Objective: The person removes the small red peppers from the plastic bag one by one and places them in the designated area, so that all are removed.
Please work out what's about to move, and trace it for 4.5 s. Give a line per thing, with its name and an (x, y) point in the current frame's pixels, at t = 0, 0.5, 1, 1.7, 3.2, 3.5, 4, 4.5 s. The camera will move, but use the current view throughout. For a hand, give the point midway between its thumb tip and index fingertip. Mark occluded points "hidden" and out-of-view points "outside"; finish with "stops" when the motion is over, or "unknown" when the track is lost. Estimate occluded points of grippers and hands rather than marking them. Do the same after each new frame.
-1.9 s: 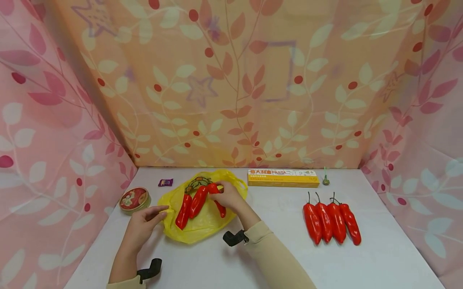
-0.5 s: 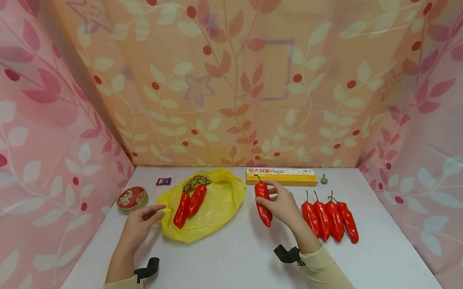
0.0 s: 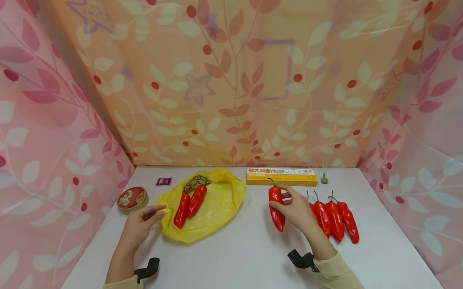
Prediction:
small red pepper: (276, 209) (290, 217) (297, 224) (301, 225) stops
right hand: (274, 195) (287, 205) (293, 212) (296, 212) (234, 181) (216, 179) (197, 177) (194, 187)

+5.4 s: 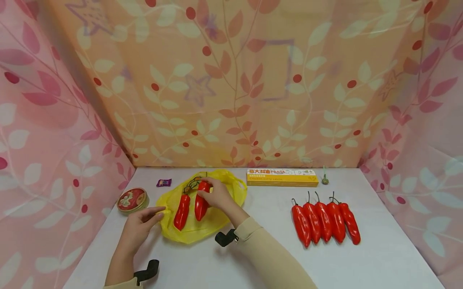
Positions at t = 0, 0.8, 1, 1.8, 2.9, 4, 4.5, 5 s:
small red pepper: (202, 201) (231, 208) (240, 207) (282, 211) (288, 223) stops
right hand: (198, 187) (223, 194) (234, 192) (277, 197) (282, 210) (225, 193) (196, 191) (181, 195)

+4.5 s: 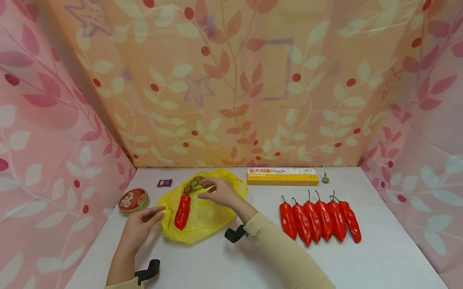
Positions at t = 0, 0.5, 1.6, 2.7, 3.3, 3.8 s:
small red pepper: (183, 212) (182, 212) (193, 206) (227, 196) (258, 207) (272, 221)
right hand: (197, 191) (182, 195) (186, 192) (218, 184) (249, 194) (264, 208)

